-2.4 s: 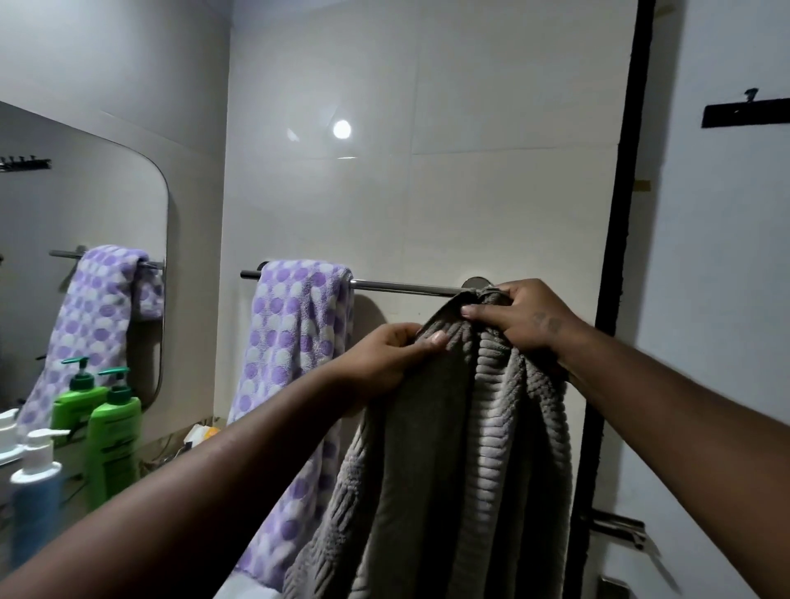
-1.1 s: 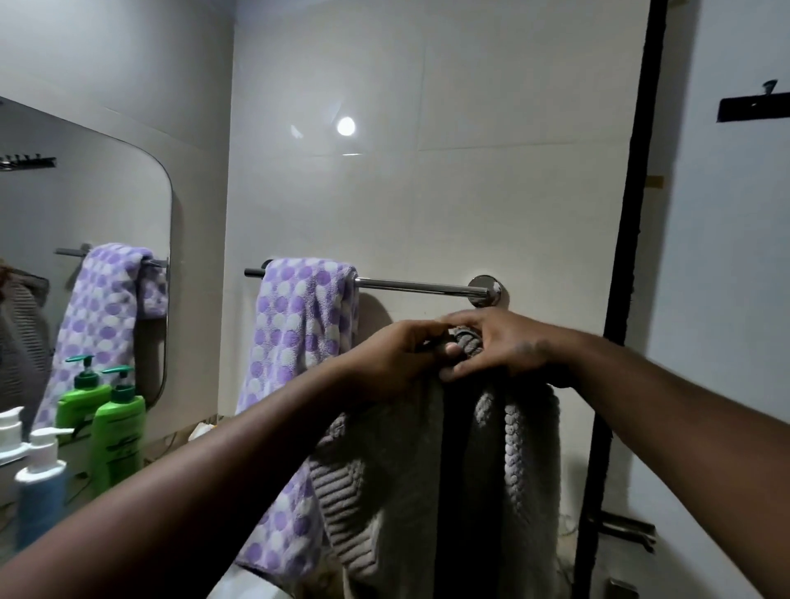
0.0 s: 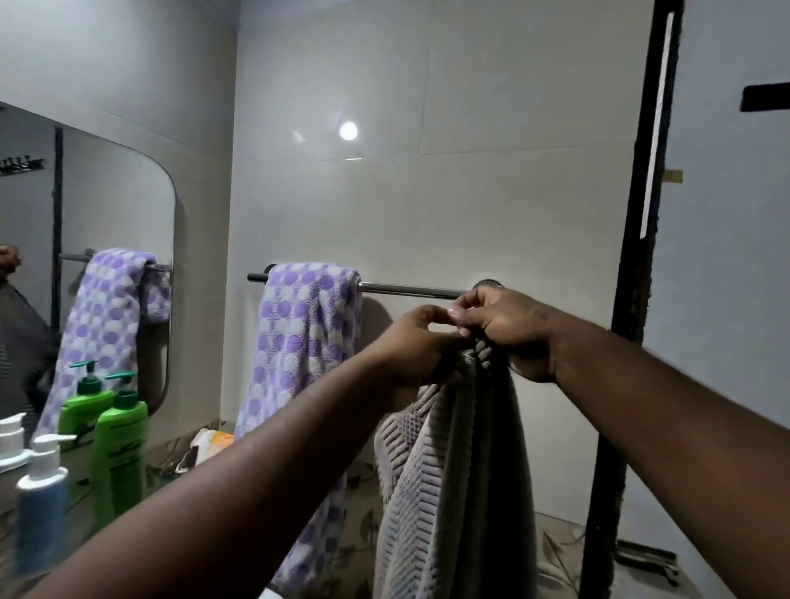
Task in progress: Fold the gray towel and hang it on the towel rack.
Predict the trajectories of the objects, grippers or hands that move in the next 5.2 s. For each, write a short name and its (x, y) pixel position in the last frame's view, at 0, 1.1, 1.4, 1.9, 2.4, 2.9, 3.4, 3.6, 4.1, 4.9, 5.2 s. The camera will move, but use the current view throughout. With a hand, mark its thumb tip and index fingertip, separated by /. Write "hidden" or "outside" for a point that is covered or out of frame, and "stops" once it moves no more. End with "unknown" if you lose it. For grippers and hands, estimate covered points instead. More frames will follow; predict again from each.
gray ribbed towel: (457, 475) (442, 495) (429, 493) (430, 486) (442, 465) (483, 433) (503, 428) (478, 438) (455, 441) (474, 444) (476, 448)
left hand: (469, 331)/(463, 324) (438, 364)/(444, 354) (432, 363)/(448, 356) (442, 349)/(444, 350) (459, 322)/(444, 320) (434, 382)/(436, 378) (382, 392)/(380, 393) (365, 342)/(333, 343) (377, 285)/(367, 295) (436, 326)/(411, 311) (380, 305)/(361, 308)
right hand: (449, 315)/(450, 315) (443, 352)/(441, 345) (453, 366)/(449, 348) (448, 350)/(461, 338) (478, 301)/(465, 308) (515, 251)/(507, 264) (573, 239)/(563, 245) (580, 257)/(573, 266) (593, 291)/(581, 293) (580, 303)/(570, 313) (593, 303)/(581, 309)

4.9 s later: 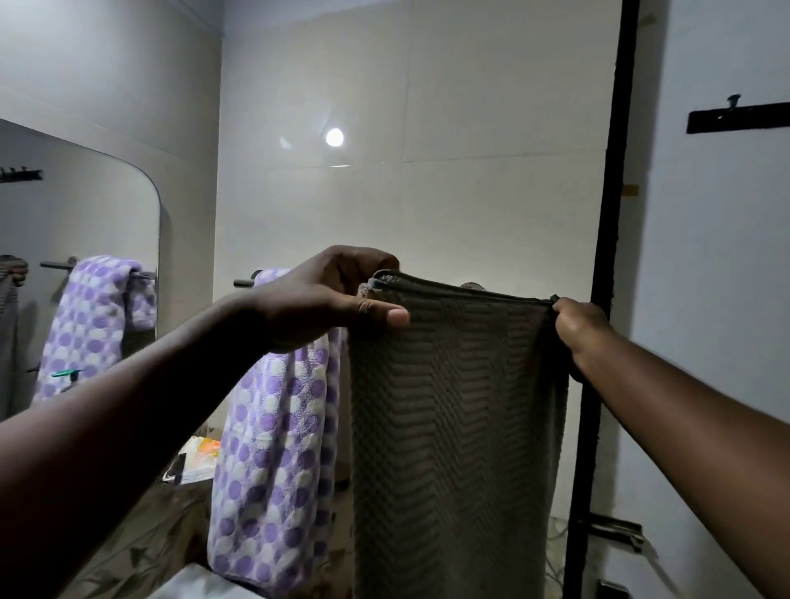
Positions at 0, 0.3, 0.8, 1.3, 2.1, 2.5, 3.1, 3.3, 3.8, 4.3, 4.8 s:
gray ribbed towel: (454, 442) (457, 446) (433, 425) (435, 443) (438, 455) (402, 451) (395, 376) (401, 369) (391, 392) (401, 394) (394, 392)
left hand: (410, 329)/(390, 315) (362, 309)/(344, 313) (330, 265)/(314, 263) (421, 284)/(437, 285) (506, 268)/(465, 260) (491, 275)/(450, 271) (407, 258)/(406, 249) (405, 271)/(406, 270) (406, 301)/(404, 305) (394, 317)/(400, 306) (380, 310)/(381, 320)
right hand: (556, 304)/(547, 314) (568, 304)/(557, 311) (566, 287)/(559, 293) (443, 270)/(453, 273) (500, 280)/(497, 278) (488, 342)/(501, 335) (448, 241)/(445, 235) (436, 248)/(446, 239) (372, 257)/(405, 278) (396, 316)/(397, 317) (374, 290)/(396, 308)

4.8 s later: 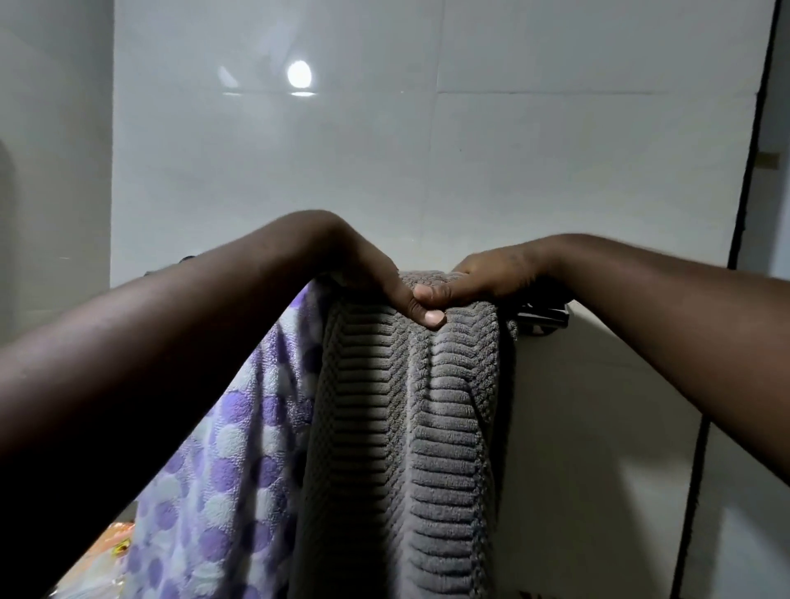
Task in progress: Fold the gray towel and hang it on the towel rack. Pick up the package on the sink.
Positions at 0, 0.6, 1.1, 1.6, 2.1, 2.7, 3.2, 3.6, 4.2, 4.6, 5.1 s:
gray ribbed towel: (405, 438) (414, 488) (375, 427) stops
white and orange flattened packaging: (101, 563) (101, 563) (101, 563) (101, 563) (101, 563) (101, 563) (101, 563) (101, 563) (100, 565) (87, 563) outside
left hand: (430, 340)/(400, 341) (468, 369)/(429, 274) (495, 529)/(489, 439) outside/(460, 580) outside outside outside/(22, 550) (71, 597)/(46, 544) (56, 597)/outside outside/(17, 582) outside
right hand: (415, 301)/(428, 325) (450, 289)/(422, 260) (486, 327)/(459, 277) (429, 514)/(409, 487) (251, 591)/(225, 539) outside (42, 585)/(49, 513) (152, 517)/(159, 482) (160, 543)/(167, 520) (144, 571)/(159, 535) (138, 589)/outside

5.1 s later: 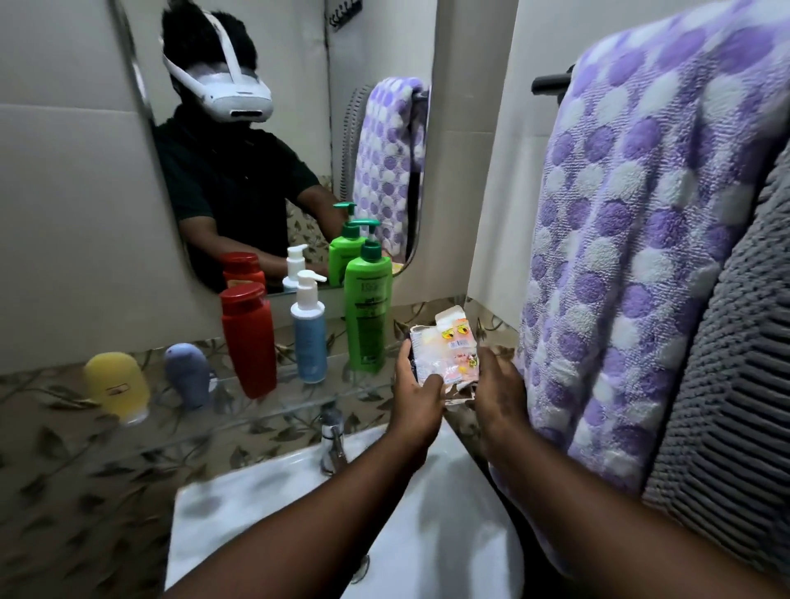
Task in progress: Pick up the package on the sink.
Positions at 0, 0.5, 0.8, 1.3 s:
white and orange flattened packaging: (444, 354) (292, 489) outside outside
left hand: (435, 381)/(414, 340) (301, 515)/(251, 474) outside outside
right hand: (480, 351)/(466, 359) (314, 508)/(315, 505) outside outside

